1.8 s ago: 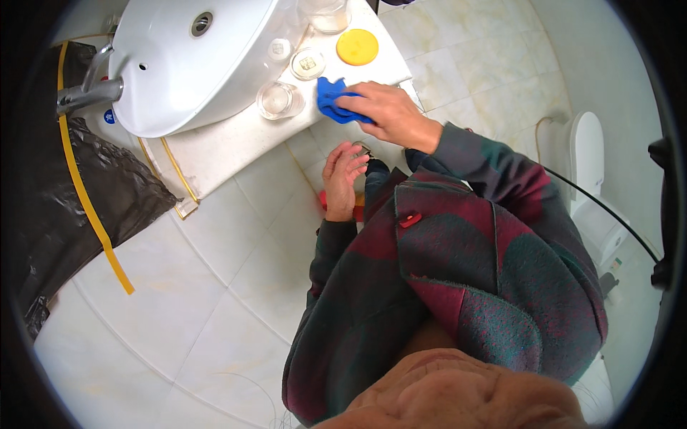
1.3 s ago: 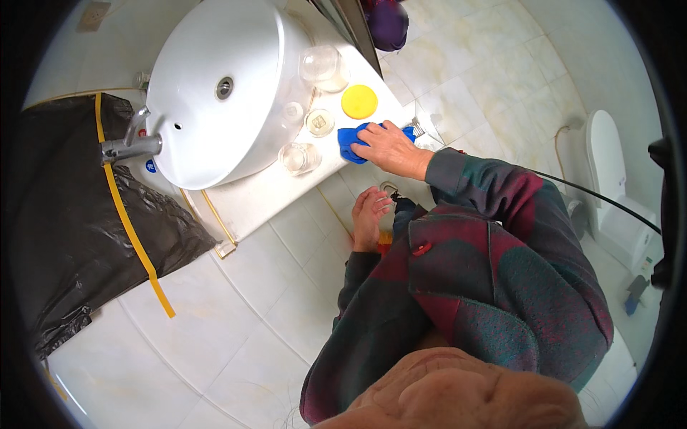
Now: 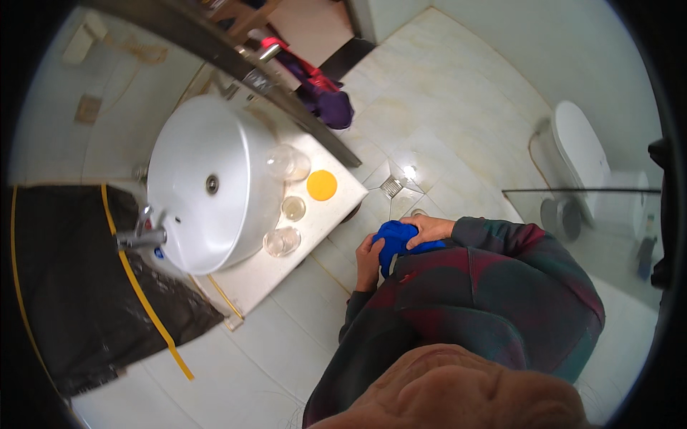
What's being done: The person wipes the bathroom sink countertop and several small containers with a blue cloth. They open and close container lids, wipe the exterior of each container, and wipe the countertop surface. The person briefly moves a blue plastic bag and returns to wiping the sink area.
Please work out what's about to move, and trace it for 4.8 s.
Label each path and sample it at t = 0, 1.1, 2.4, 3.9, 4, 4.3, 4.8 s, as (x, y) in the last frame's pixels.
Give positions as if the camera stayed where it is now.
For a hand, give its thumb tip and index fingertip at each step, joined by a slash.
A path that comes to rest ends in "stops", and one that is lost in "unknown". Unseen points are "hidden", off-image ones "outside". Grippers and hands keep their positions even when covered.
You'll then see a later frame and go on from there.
blue cloth: (398, 240) (462, 218) (489, 279) hidden hidden hidden (503, 253)
light blue plastic bag: hidden (500, 338) (500, 338) (522, 286) (521, 284) (534, 286) (537, 269)
left hand: (381, 236)/(385, 233) (459, 200)/(453, 199) (511, 274)/(509, 269) (544, 238)/(530, 239) (541, 237)/(527, 236) (541, 244)/(529, 246) (543, 250)/(530, 253)
right hand: (408, 246)/(395, 229) (468, 234)/(468, 224) (469, 294)/(468, 292) (521, 258)/(524, 256) (523, 256)/(527, 254) (532, 286)/(535, 280) (491, 315)/(491, 324)

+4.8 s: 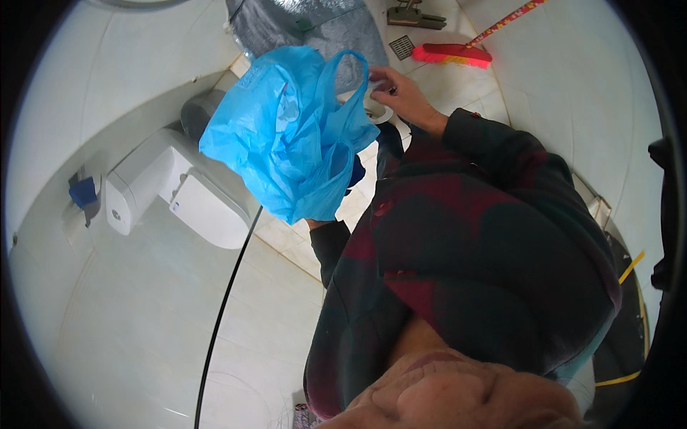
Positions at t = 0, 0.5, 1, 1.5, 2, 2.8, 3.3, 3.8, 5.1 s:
blue cloth: (356, 172) hidden hidden hidden (310, 201) (304, 221) (329, 201) (319, 172) (331, 107)
light blue plastic bag: (290, 131) (298, 136) (296, 150) (288, 164) (267, 169) (258, 192) (308, 149) (336, 33) (301, 4)
left hand: (297, 172)/(310, 158) (294, 174)/(305, 156) (257, 163)/(267, 142) (269, 209)/(276, 190) (267, 207)/(291, 187) (276, 220)/(272, 214) (341, 201)/(335, 185) (315, 175)/(307, 160) (347, 119)/(343, 99)
right hand: (375, 94)/(369, 69) (348, 154)/(310, 134) (296, 118)/(283, 117) (248, 125)/(247, 114) (211, 156)/(217, 129) (236, 78)/(224, 66) (332, 173)/(312, 160) (376, 4)/(367, 6) (346, 103)/(319, 96)

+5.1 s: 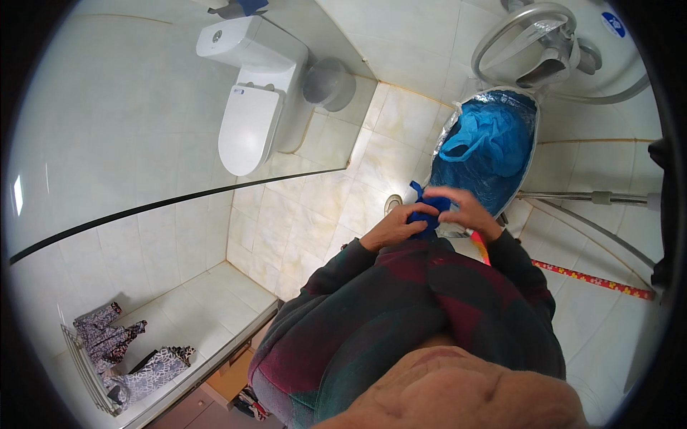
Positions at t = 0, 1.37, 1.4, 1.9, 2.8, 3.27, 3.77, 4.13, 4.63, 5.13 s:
blue cloth: (427, 209) (440, 266) (444, 271) (464, 315) (532, 388) hidden (539, 422) hidden (573, 402) hidden
left hand: (425, 224)/(436, 213) (443, 255)/(443, 248) (446, 261)/(447, 254) (474, 305)/(477, 302) (569, 366)/(571, 366) unknown
right hand: (438, 220)/(430, 196) (437, 285)/(440, 278) (440, 291)/(443, 285) (451, 330)/(459, 324) (523, 401)/(527, 405) unknown

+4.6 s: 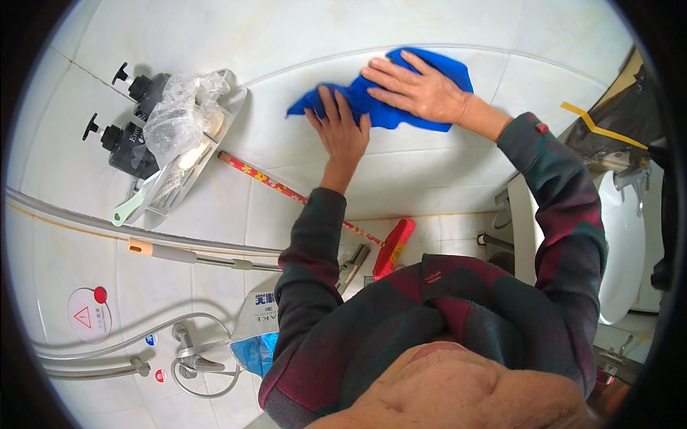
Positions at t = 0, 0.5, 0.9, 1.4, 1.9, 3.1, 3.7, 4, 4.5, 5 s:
blue cloth: (376, 97) outside (453, 76) outside (557, 69) (396, 75) (364, 138) (334, 176) (397, 184) (341, 184)
left hand: (366, 106)/(334, 86) outside (435, 94)/(423, 65) unknown

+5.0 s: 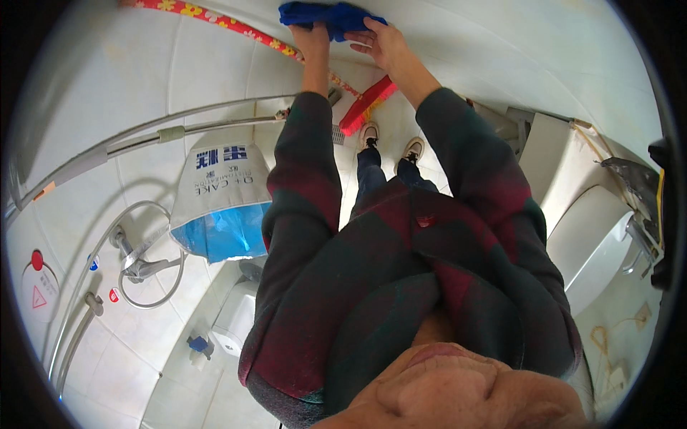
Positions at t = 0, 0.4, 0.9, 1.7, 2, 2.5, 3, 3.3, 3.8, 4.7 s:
blue cloth: (331, 18) (526, 18) (502, 90) (522, 130) (491, 190) (529, 134) (493, 199) (550, 195) (554, 143) (546, 146)
left hand: (320, 15)/(305, 10) (498, 6)/outside (485, 85)/(488, 70) (521, 129)/(520, 128) (489, 195)/(494, 189) (533, 138)/(528, 134) (494, 201)/(498, 192) (538, 178)/(546, 161) (540, 151)/(544, 139) (504, 141)/(502, 134)
right hand: (365, 16)/(360, 19) (583, 67)/(570, 50) (526, 98)/(518, 94) (530, 141)/(530, 138) (495, 199)/(494, 193) (528, 152)/(530, 148) (492, 211)/(492, 206) (545, 231)/(553, 227) (573, 144)/(591, 157) (566, 140)/(583, 151)

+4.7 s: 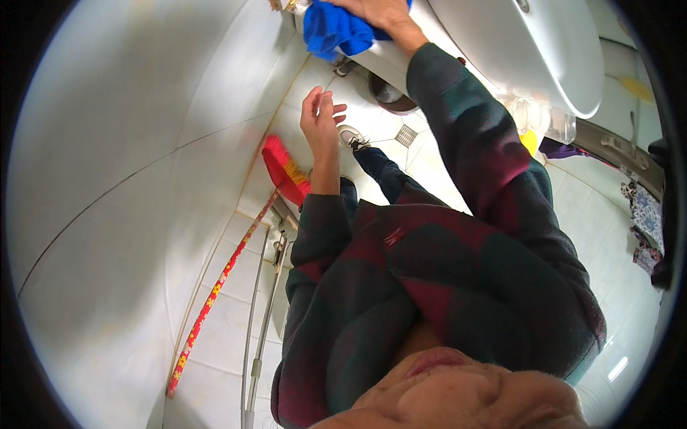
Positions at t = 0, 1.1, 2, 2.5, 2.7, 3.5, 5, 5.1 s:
blue cloth: (340, 29) (326, 14) (347, 5) (369, 34) (385, 60) (511, 150) (423, 62) (402, 54)
clear plastic cup: (502, 107) (502, 107) (502, 107) (502, 107) (502, 107) (501, 111) (353, 87) (340, 93)
left hand: (328, 94)/(322, 87) (338, 130)/(338, 127) (324, 148)/(324, 144) (317, 149)/(314, 144) (316, 139)/(308, 130) (481, 119)/(466, 75) (355, 100)/(301, 66) (345, 105)/(293, 73)
right hand: outside outside (308, 10)/outside (343, 64)/(346, 46) (373, 95)/(369, 80) (521, 152)/(519, 135) (407, 56)/(415, 26) (367, 45)/(368, 14)

